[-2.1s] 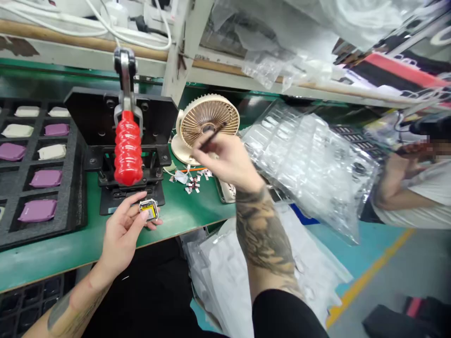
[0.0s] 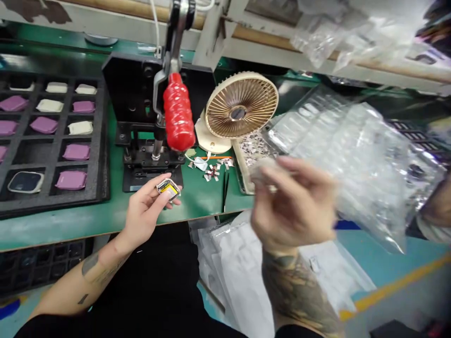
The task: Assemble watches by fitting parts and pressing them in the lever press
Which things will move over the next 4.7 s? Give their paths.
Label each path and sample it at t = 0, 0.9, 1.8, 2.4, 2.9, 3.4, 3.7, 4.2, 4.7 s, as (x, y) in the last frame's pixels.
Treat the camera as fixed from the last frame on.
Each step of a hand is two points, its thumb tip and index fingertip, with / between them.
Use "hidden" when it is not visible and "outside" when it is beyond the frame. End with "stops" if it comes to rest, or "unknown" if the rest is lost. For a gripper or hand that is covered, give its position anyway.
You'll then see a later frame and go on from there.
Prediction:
cream smartwatch body: (168, 190) (167, 191) (163, 189) (159, 190) (161, 196) (162, 196) (165, 198) (164, 193) (160, 190)
cream watch back cover: (262, 171) (167, 189) (163, 189) (159, 189) (161, 196) (162, 195) (165, 198) (164, 192) (160, 189)
left hand: (173, 189)/(171, 174) (162, 189)/(166, 175) (157, 181)/(165, 178) (166, 197)/(157, 181) (171, 200)/(169, 190) (170, 198)/(166, 191) (170, 201)/(166, 190) (165, 193)/(162, 188) (160, 189)/(157, 184)
right hand: (258, 178)/(274, 165) (174, 196)/(175, 177) (189, 172)/(201, 107) (212, 143)/(228, 86) (261, 171)/(252, 164) (262, 163)/(256, 162) (267, 166)/(258, 164) (214, 179)/(209, 175) (169, 188)/(170, 189)

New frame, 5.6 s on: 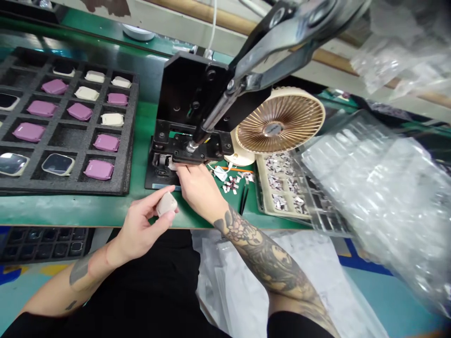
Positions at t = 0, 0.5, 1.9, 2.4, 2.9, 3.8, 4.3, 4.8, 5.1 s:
black tweezers: (244, 198) (244, 198) (244, 198) (244, 198) (253, 210) (225, 208) (229, 226) (282, 212) (302, 130)
cream smartwatch body: (166, 205) (208, 183) (174, 166) hidden hidden hidden hidden hidden hidden
cream smartwatch body: (58, 164) (58, 164) (58, 164) (125, 183) (184, 199) (181, 195) (178, 191) (174, 185) (179, 192)
cream smartwatch with back cover: (173, 165) (177, 176) (77, 138) (69, 137) stops
cream watch back cover: (166, 204) (208, 183) (174, 166) hidden hidden hidden hidden hidden hidden
left hand: (174, 213)/(175, 187) (172, 182)/(176, 173) (69, 134)/(73, 130) unknown
right hand: (181, 174)/(171, 163) (211, 195)/(206, 173) unknown

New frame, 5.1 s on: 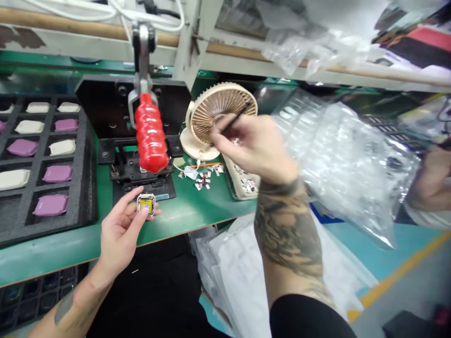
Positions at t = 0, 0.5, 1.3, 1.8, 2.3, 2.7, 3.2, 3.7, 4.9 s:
black tweezers: (233, 120) (217, 205) (215, 192) stops
cream smartwatch body: (146, 204) (149, 211) (161, 215) (161, 215) (167, 217) (168, 216) (163, 216) (155, 214) (160, 205)
left hand: (148, 207)/(142, 187) (157, 215)/(153, 203) (164, 222)/(163, 207) (163, 221)/(160, 209) (169, 220)/(171, 215) (165, 217)/(167, 220) (163, 217)/(164, 224) (164, 221)/(160, 204) (160, 211)/(156, 191)
right hand: (209, 138)/(210, 142) (217, 197)/(207, 192) (247, 168)/(239, 168) (249, 169)/(241, 166) (170, 214)/(166, 212) (165, 226)/(162, 204) (162, 231)/(153, 215) (274, 183)/(274, 168) (291, 145)/(306, 132)

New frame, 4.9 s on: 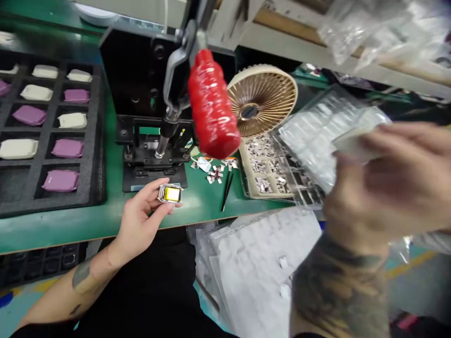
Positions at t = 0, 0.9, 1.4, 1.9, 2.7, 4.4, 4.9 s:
red-handled press lever: (212, 106) (212, 106) (212, 106) hidden hidden hidden (244, 92)
cream smartwatch body: hidden hidden hidden (142, 171) (156, 167) (11, 181) (11, 181)
cream smartwatch body: (171, 193) (170, 197) (167, 192) (156, 205) (184, 179) hidden hidden
cream smartwatch body: hidden hidden outside outside outside outside (74, 193)
cream watch back cover: hidden hidden hidden (142, 171) (156, 167) (11, 181) (11, 181)
cream watch back cover: (356, 144) (170, 193) (167, 191) (156, 204) (184, 179) hidden hidden
left hand: (174, 201)/(170, 179) (167, 200)/(171, 181) (168, 196)/(168, 179) (168, 215)/(156, 197) (152, 174)/(156, 166) unknown
right hand: (341, 145)/(368, 131) (176, 199)/(171, 188) unknown

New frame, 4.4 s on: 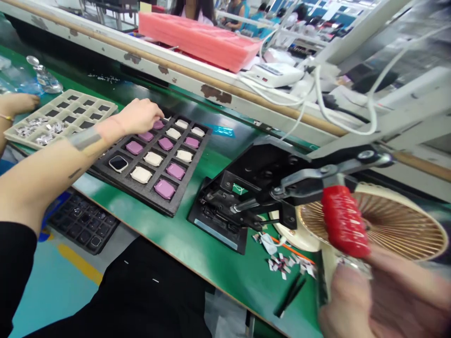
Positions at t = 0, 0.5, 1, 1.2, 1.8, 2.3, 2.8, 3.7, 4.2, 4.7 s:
black tweezers: (291, 295) (293, 299) (297, 304) (316, 315) (285, 304) (277, 276) (302, 299) (300, 304) stops
cream smartwatch body: (118, 163) (161, 200) (205, 237) (221, 255) (223, 254) (223, 257) (218, 245) (214, 249) (213, 253) (214, 258)

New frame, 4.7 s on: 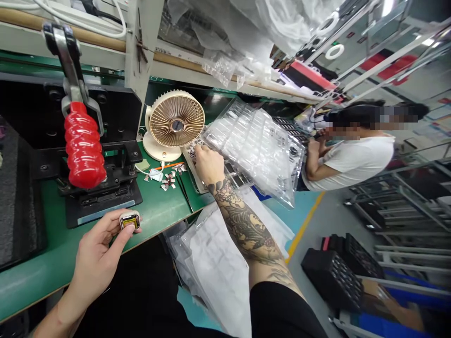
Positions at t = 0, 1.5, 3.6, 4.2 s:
cream smartwatch body: (130, 222) (126, 226) (121, 215) (114, 214)
cream watch back cover: hidden hidden (192, 192) (114, 211)
left hand: (134, 224)/(131, 213) (132, 225)/(129, 239) (127, 212)/(122, 200) (113, 214)/(118, 200)

